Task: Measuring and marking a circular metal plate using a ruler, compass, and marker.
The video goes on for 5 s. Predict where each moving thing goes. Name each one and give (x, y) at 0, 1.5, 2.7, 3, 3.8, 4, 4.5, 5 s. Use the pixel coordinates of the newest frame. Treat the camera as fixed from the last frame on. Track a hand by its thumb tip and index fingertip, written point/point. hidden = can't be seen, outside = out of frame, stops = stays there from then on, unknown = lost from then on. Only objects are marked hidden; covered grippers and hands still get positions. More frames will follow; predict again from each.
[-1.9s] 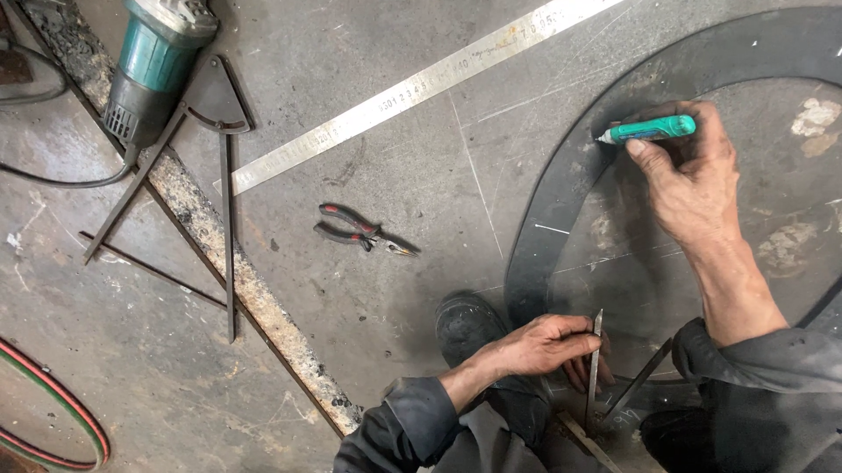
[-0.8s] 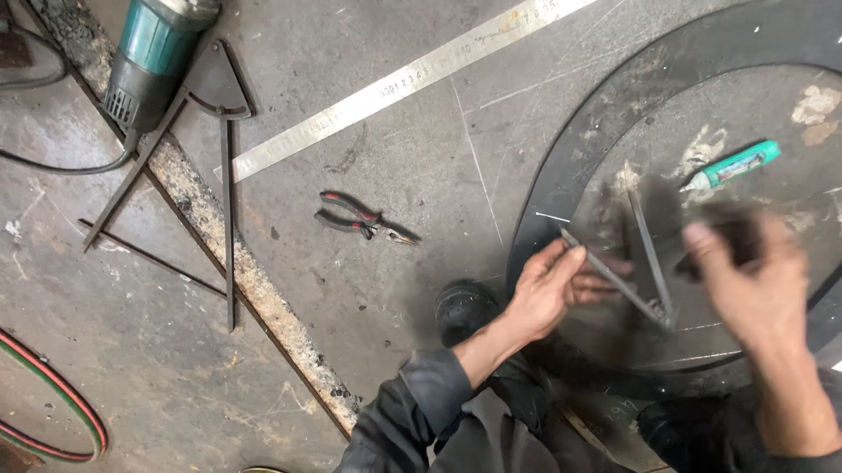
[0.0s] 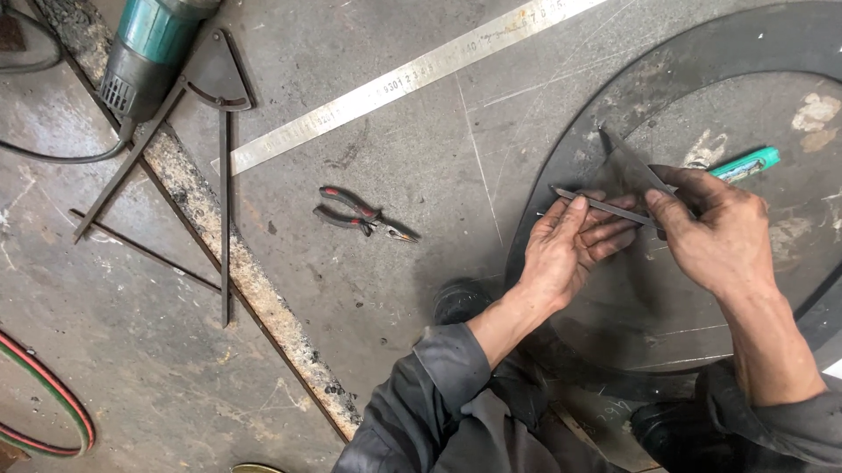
small steel divider compass: (625, 200) (625, 186) (624, 187) (622, 182) (630, 180) (633, 172) stops
left hand: (577, 198)/(601, 200) (581, 199)/(615, 204) (578, 197)/(617, 208) (579, 195)/(606, 197) (596, 217)/(617, 226) (677, 318)/(686, 319) (681, 338)/(689, 343) (604, 213)/(634, 218)
right hand: (653, 197)/(664, 176) (655, 188)/(666, 165) (652, 187)/(663, 167) (650, 181)/(663, 166) (650, 184)/(663, 167) (663, 177)/(675, 159) (666, 175)/(679, 156) (665, 173)/(680, 155)

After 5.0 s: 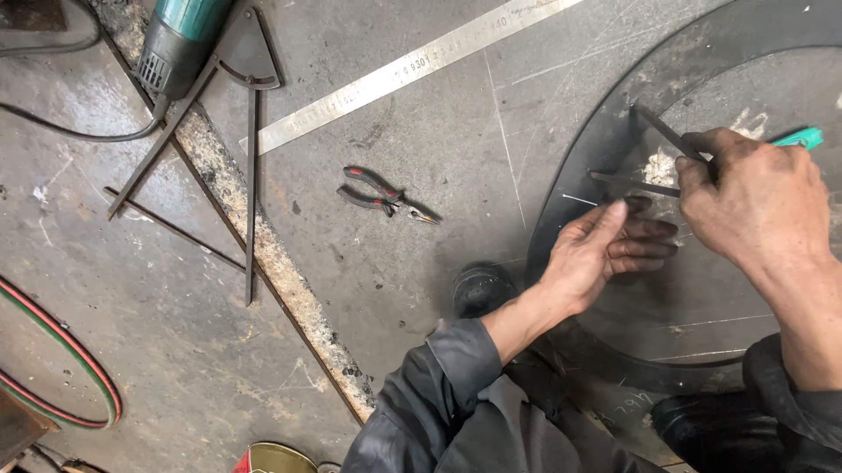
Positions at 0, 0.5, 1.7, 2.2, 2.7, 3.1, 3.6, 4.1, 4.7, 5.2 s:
green correction pen marker: (796, 141) (796, 141) (626, 187) (628, 191) (734, 168) stops
small steel divider compass: (658, 160) (668, 185) (617, 357) (617, 354) (621, 307) (612, 241) (613, 235) stops
left hand: (622, 206)/(653, 212) (609, 192)/(633, 200) (603, 322)/(610, 330) (605, 320)/(613, 330) (584, 289)/(601, 292) (576, 253)/(595, 256) (579, 243)/(600, 246) (580, 240)/(604, 247) stops
right hand: (687, 164)/(704, 145) (708, 162)/(727, 162) (597, 193)/(618, 181) (597, 197)/(623, 187) (711, 201)/(739, 188) (632, 251)/(648, 228) (638, 232)/(645, 213) (642, 228)/(654, 217) stops

